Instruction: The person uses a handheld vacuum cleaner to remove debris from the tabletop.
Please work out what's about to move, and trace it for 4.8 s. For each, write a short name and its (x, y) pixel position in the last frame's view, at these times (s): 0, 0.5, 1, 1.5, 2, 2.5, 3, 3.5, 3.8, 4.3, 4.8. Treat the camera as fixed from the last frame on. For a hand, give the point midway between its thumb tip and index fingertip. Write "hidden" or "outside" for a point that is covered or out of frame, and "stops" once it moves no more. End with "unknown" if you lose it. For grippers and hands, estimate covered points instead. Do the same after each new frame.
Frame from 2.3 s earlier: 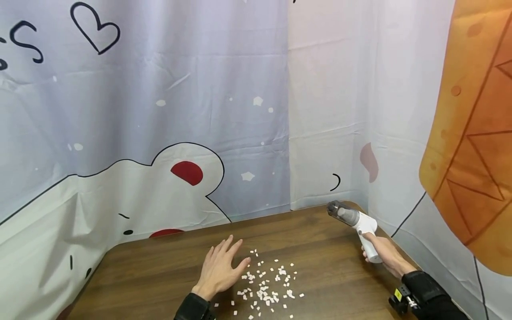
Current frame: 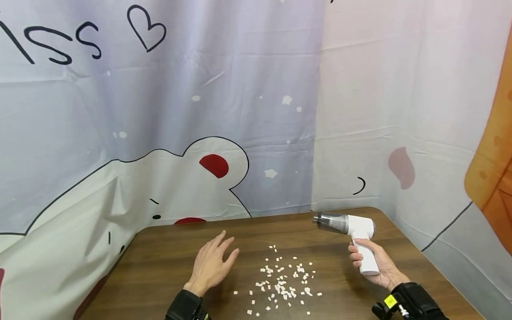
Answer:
white handheld vacuum cleaner: (359, 229) (360, 229) (357, 230) (354, 228) (356, 231) (362, 234) (368, 244) (377, 252) (369, 253) (354, 252) (342, 248)
left hand: (237, 247) (231, 245) (217, 244) (215, 245) (218, 247) (217, 249) unknown
right hand: (359, 244) (358, 241) (354, 243) (353, 241) (354, 243) (361, 249) (371, 261) (382, 271) (374, 273) (359, 271) (347, 267)

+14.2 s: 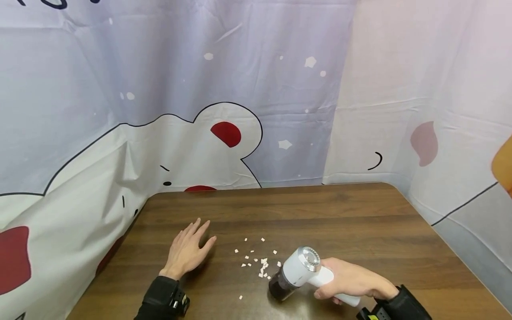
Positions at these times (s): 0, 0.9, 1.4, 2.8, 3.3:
white handheld vacuum cleaner: (301, 269) (266, 270) (314, 257) (315, 266) (330, 292)
right hand: (319, 293) (282, 294) (329, 281) (331, 291) (351, 317)

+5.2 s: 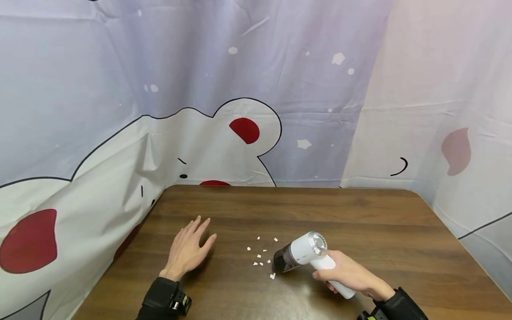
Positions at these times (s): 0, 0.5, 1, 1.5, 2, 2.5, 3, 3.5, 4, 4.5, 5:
white handheld vacuum cleaner: (307, 251) (298, 250) (287, 249) (271, 240) (274, 221) (282, 223) (293, 224) (302, 222) (338, 222) (355, 230) (341, 233)
right hand: (318, 276) (307, 276) (294, 275) (277, 261) (278, 240) (285, 241) (298, 244) (308, 242) (343, 245) (358, 254) (344, 258)

